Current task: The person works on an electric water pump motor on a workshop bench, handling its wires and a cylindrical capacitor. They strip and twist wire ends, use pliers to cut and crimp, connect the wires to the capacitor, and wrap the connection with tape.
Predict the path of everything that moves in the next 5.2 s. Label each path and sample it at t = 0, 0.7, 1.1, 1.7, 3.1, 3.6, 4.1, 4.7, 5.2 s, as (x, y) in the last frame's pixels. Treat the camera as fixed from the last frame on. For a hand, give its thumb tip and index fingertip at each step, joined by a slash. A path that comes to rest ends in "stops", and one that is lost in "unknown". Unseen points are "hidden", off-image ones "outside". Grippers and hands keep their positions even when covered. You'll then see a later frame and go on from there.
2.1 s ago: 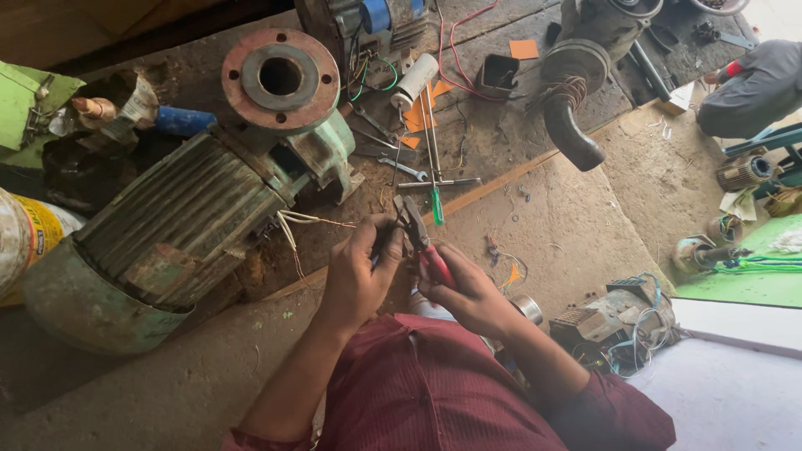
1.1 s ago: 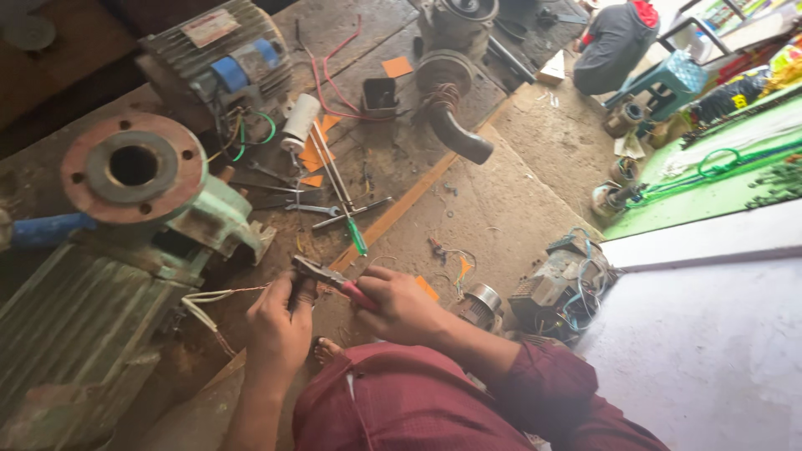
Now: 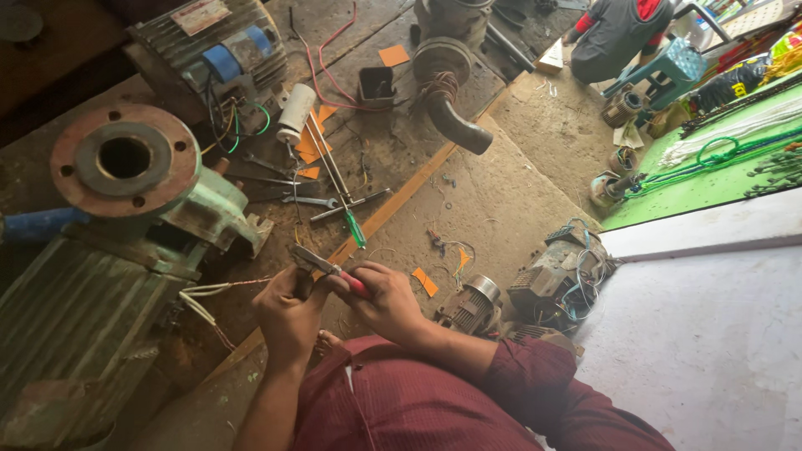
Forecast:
red-handled pliers: (336, 272) (340, 273) (343, 269) (372, 252) (334, 287) (353, 272) (382, 245) (387, 156) (354, 153)
blue cylindrical capacitor with leads: hidden hidden hidden (325, 317) hidden hidden hidden (344, 247) (173, 427)
left hand: (338, 276)/(310, 290) (343, 276)/(322, 274) (338, 276)/(315, 291) (296, 276)/(321, 256) (309, 288)/(307, 282) (363, 280)/(334, 277) (384, 246)/(352, 261) (315, 231)/(295, 238) outside
right hand: (335, 288)/(346, 283) (345, 289)/(349, 277) (345, 281)/(347, 275) (372, 277)/(365, 276) (355, 313)/(351, 290) (364, 297)/(363, 283) (387, 267)/(391, 265) (393, 182)/(396, 166) (361, 168)/(365, 149)

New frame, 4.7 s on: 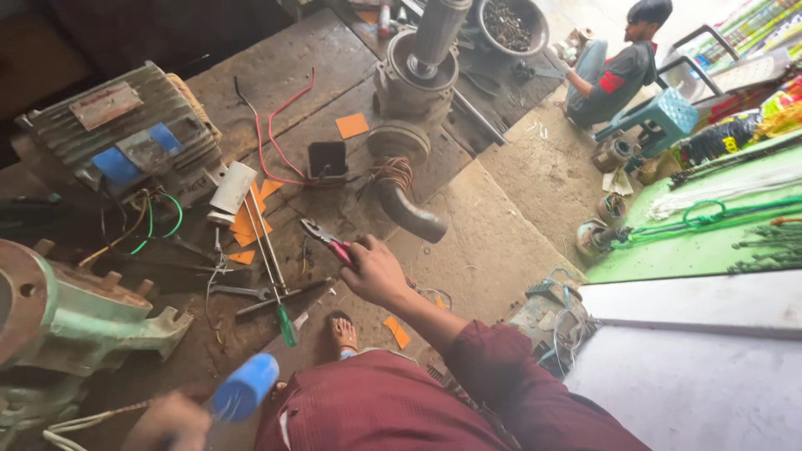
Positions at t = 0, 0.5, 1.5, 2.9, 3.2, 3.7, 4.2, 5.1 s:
red-handled pliers: (332, 243) (300, 233) (296, 253) stops
blue cylindrical capacitor with leads: (244, 387) outside hidden outside outside (66, 447) (70, 442) (63, 439)
cream-sleeved motor lead wires: (75, 428) (75, 428) (75, 428) (75, 434) (74, 436) (94, 421) (70, 430) (58, 434)
left hand: (209, 371)/(182, 380) outside outside outside outside (115, 445)/(112, 435) (119, 438)/(113, 428) (109, 441)/(102, 426)
right hand: (340, 267)/(346, 247) (308, 248)/(314, 226) outside (142, 443)/(140, 421) (159, 435)/(171, 425) (162, 432)/(169, 426) outside/(125, 427) (146, 431)/(104, 428)

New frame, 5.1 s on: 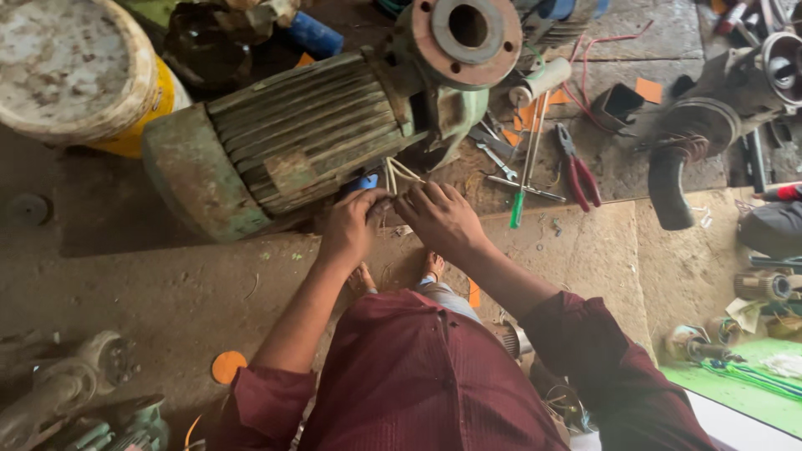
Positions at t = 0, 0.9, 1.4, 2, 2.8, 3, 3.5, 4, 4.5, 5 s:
left hand: (385, 207)/(387, 193) (388, 212)/(391, 197) (373, 233)/(369, 221) (359, 243)/(364, 231) (387, 211)/(389, 197) (392, 211)/(393, 199) (387, 210)/(392, 192) (388, 206)/(394, 195) (388, 208)/(393, 195) (378, 209)/(383, 196)
right hand: (415, 217)/(398, 195) (425, 199)/(410, 210) (389, 218)/(387, 207) (408, 186)/(402, 195) (399, 213)/(393, 216) (414, 207)/(415, 198) (401, 197)/(408, 199) (425, 213)/(411, 190) (409, 208)/(405, 196) (428, 203)/(414, 179)

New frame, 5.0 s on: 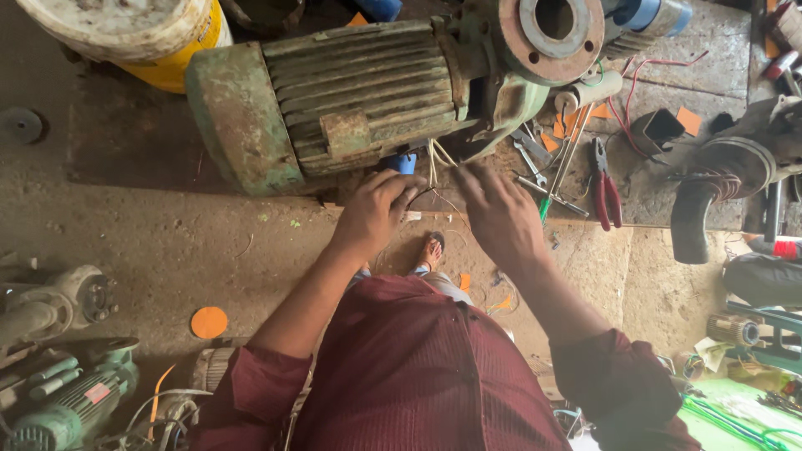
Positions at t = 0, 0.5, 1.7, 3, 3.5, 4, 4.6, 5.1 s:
left hand: (413, 192)/(420, 180) (405, 193)/(404, 180) (417, 212)/(395, 201) (417, 218)/(425, 218) (415, 241)/(406, 223) (369, 202)/(396, 210) (397, 205)/(389, 204) (471, 245)/(463, 244)
right hand: (466, 195)/(458, 168) (426, 207)/(427, 198) (492, 196)/(480, 167) (558, 255)/(565, 232) (535, 181)/(537, 154) (527, 246)/(543, 209) (547, 296)/(552, 277) (564, 327)/(569, 317)

